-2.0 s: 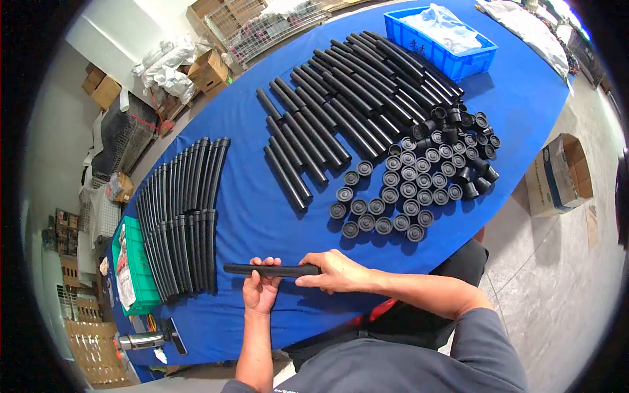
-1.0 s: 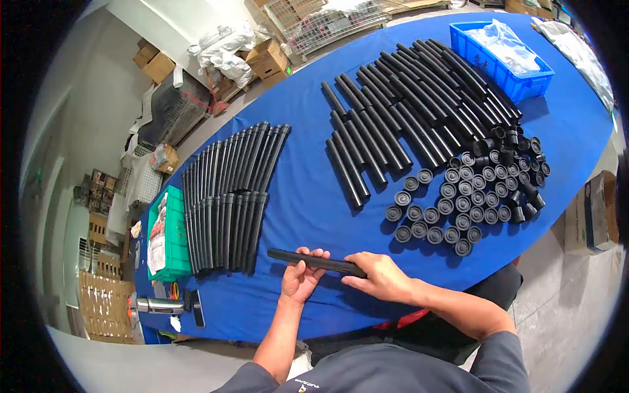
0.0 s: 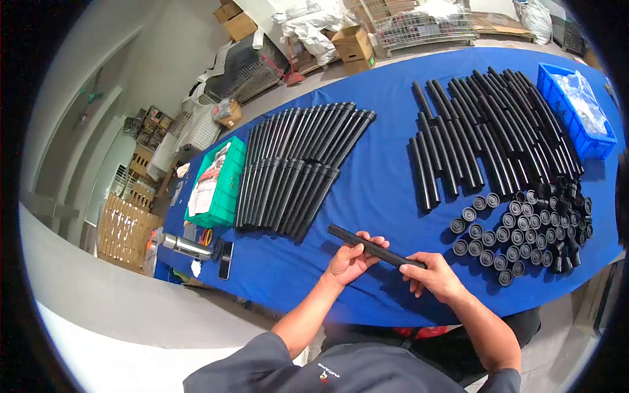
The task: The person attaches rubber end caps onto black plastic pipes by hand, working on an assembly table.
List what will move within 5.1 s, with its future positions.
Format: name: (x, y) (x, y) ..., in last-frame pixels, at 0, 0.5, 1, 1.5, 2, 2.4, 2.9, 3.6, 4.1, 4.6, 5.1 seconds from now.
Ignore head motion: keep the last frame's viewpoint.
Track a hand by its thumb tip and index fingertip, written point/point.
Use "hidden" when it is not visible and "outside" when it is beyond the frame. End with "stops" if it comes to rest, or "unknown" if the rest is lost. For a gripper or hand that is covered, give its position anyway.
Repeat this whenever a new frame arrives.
black plastic pipe with end cap: (377, 250) (377, 249) (376, 249) (375, 249) (376, 249) (376, 250) (375, 262) (327, 198) (324, 200) (324, 208) (324, 208)
left hand: (359, 246)/(366, 236) (359, 246)/(365, 236) (359, 247)/(364, 237) (362, 247)/(366, 237) (361, 249)/(366, 238) (364, 249)/(369, 237) (377, 273)/(381, 255) (335, 205)/(327, 199) (331, 207)/(322, 197) (385, 198)/(381, 181) (416, 193)/(406, 182)
right hand: (402, 268)/(403, 263) (402, 267)/(408, 254) (402, 268)/(404, 262) (400, 271)/(407, 255) (402, 267)/(403, 263) (404, 267)/(403, 260) (403, 273)/(405, 259) (402, 274)/(410, 246) (402, 273)/(408, 250) (401, 279)/(404, 268) (401, 280)/(405, 269)

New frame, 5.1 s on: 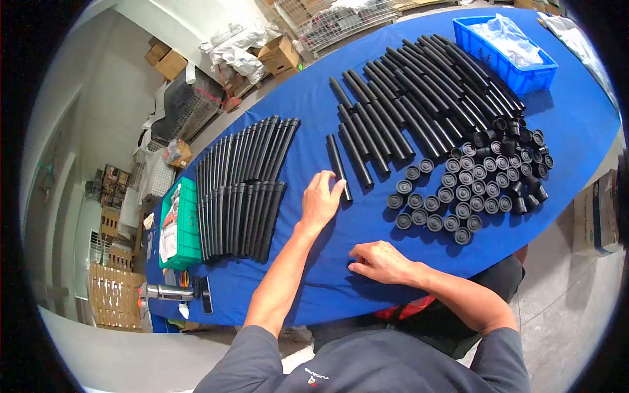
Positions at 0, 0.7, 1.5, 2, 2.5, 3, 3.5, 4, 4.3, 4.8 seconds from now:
black plastic pipe: (339, 169) (321, 234) (312, 244) (311, 244) (311, 267) (335, 283) (334, 281) (333, 281) (334, 275) (330, 273)
black rubber end cap: (404, 221) (388, 228) (368, 236) (368, 229) stops
left hand: (345, 183)/(335, 175) (332, 235)/(329, 226) (333, 247)/(330, 237) (316, 249)/(320, 236) (309, 271)/(314, 262) (326, 290)/(327, 276) (329, 295)/(329, 281) (328, 297)/(327, 282) (329, 291)/(330, 278) (314, 284)/(325, 285)
right hand: (353, 268)/(355, 257) (378, 231)/(389, 211) (372, 244)/(367, 227) (364, 241)/(351, 222) (360, 261)/(353, 254) (344, 293)/(330, 272) (345, 288)/(333, 268) (347, 286)/(337, 270) stops

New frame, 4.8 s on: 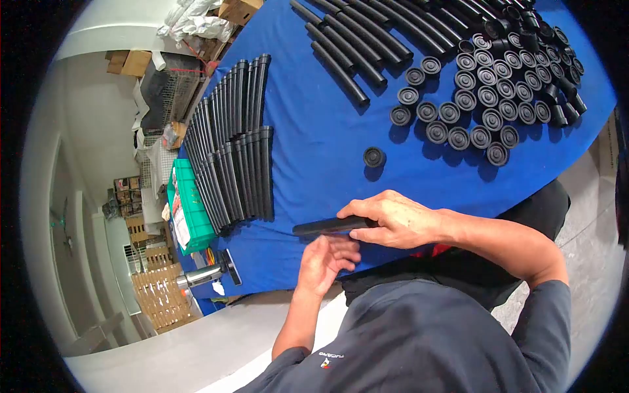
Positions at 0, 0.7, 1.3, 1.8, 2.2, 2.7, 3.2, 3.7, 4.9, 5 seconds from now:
black plastic pipe: (334, 226) (339, 234) (337, 230) (309, 223) (299, 195) (302, 197) (301, 196) (305, 196) (320, 209) (320, 208)
black rubber end cap: (374, 157) (374, 157) (374, 157) (373, 162) (372, 165) (366, 177) (363, 182) (370, 183) (381, 188) (382, 185)
left hand: (322, 239)/(336, 237) (341, 246)/(333, 229) (340, 267)/(334, 243) (320, 224)/(324, 206) (316, 191)/(313, 178) (320, 194)/(316, 178) (325, 193)/(321, 181) (328, 193)/(327, 180) (312, 220)/(310, 204) (312, 220)/(310, 205)
right hand: (357, 235)/(347, 219) (355, 242)/(333, 222) (351, 236)/(350, 218) (360, 204)/(350, 174) (377, 177)/(361, 157) (360, 193)/(354, 172) (357, 195)/(349, 176) (355, 200)/(350, 178) (357, 208)/(359, 192) (360, 206)/(362, 192)

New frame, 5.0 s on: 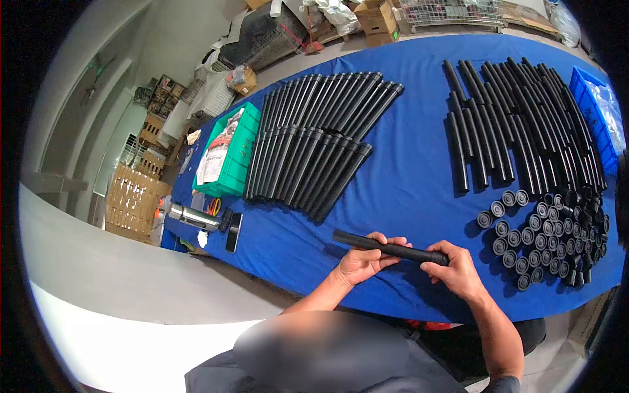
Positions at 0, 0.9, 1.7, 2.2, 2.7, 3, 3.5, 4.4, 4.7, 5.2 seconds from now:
black rubber end cap: (443, 259) (434, 265) (432, 265) (431, 264) hidden hidden hidden hidden hidden (431, 269)
right hand: (423, 266)/(427, 256) (417, 270)/(424, 257) (416, 271)/(423, 255) (417, 269)/(423, 258) (417, 273)/(425, 262) (414, 274)/(423, 258) (415, 273)/(425, 257) (413, 278)/(421, 263) (414, 275)/(422, 257) (416, 272)/(422, 256)

